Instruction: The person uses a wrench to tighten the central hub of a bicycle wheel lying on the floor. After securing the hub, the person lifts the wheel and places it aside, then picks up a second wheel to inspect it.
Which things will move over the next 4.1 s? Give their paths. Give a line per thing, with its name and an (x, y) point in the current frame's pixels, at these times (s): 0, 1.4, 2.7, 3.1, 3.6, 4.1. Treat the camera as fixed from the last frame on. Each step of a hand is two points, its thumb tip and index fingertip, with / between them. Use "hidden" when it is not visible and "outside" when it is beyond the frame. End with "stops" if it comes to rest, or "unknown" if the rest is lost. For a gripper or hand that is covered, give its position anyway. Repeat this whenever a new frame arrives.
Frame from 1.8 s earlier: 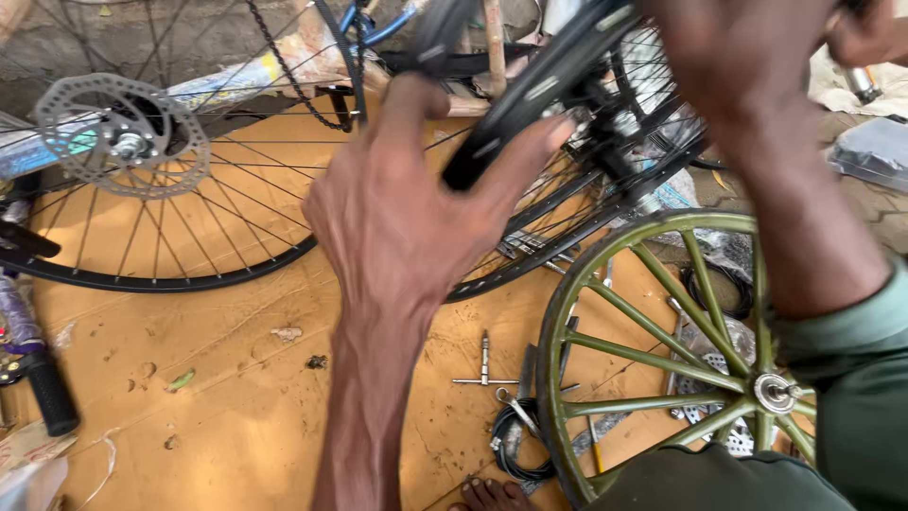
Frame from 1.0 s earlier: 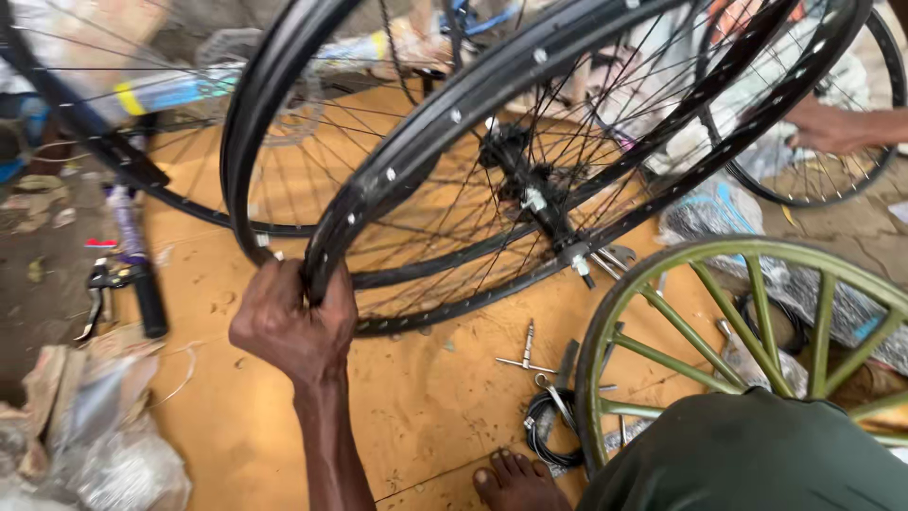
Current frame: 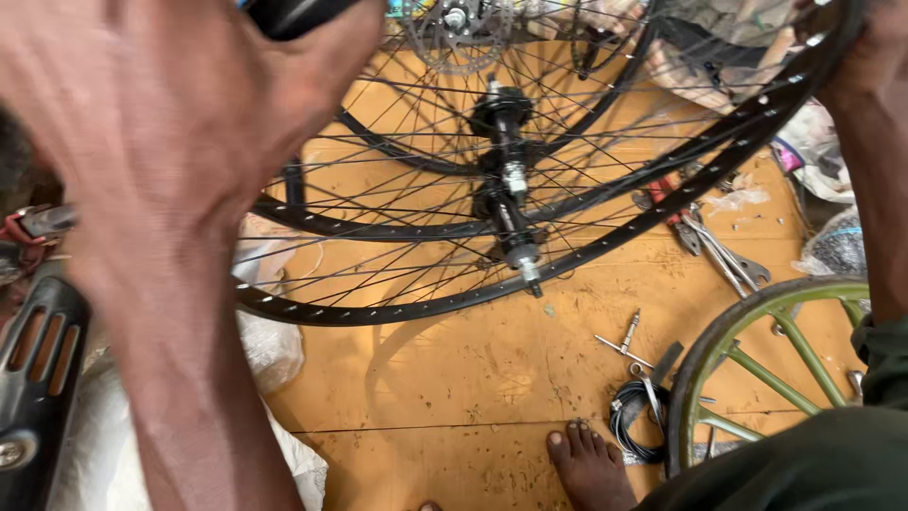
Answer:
black spoked bicycle wheel: (514, 230) (557, 202) (522, 195) (525, 206) (511, 206) (509, 201)
black spoked bicycle wheel: (505, 135) (529, 114) hidden hidden hidden hidden
right hand: (565, 455)/(563, 427) (581, 156)/(568, 146) (545, 183)/(548, 161) (539, 180)/(556, 182) (520, 188)/(542, 181) (522, 189)/(544, 182)

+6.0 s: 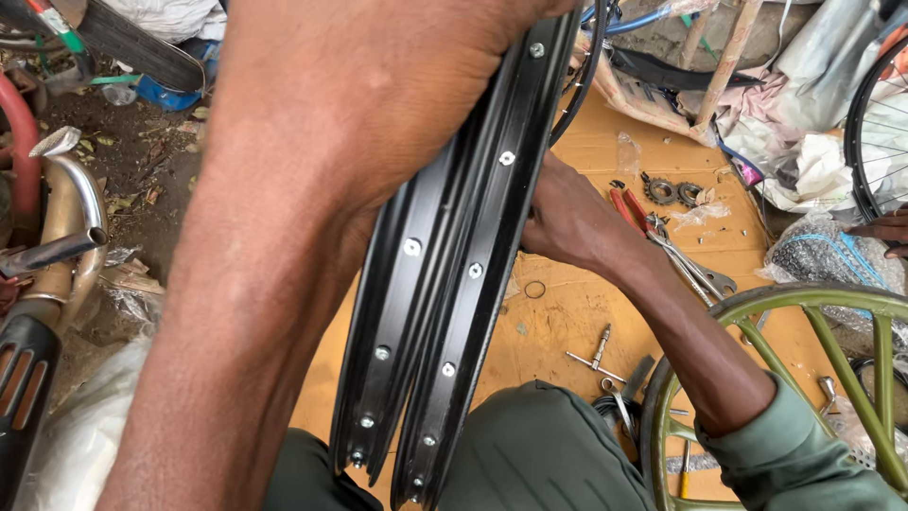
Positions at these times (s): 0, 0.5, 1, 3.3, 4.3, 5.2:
black spoked bicycle wheel: (482, 234) (476, 233) (485, 236) (504, 246) (493, 231) (492, 227)
right hand: (499, 226)/(502, 185) (499, 206)/(498, 159) (490, 196)/(508, 195) (504, 215)/(520, 204) (493, 199)/(512, 200) (492, 207)/(504, 195)

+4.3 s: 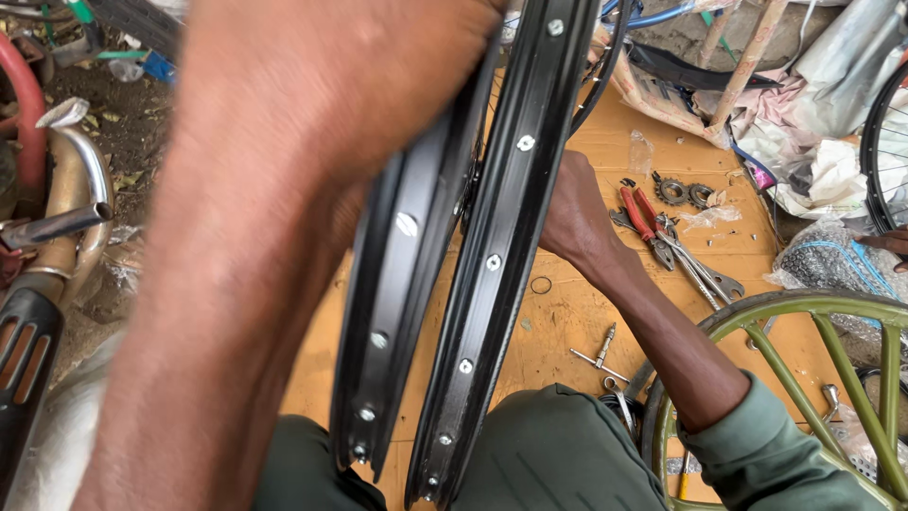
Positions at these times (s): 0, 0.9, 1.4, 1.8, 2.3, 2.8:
black spoked bicycle wheel: (504, 224) (504, 220) (501, 226) (488, 233) (478, 255) (519, 228)
right hand: (506, 191)/(525, 193) (505, 200)/(518, 187) (511, 205)/(534, 172) (479, 218)/(517, 184) (479, 220)/(519, 194) (529, 192)/(564, 165)

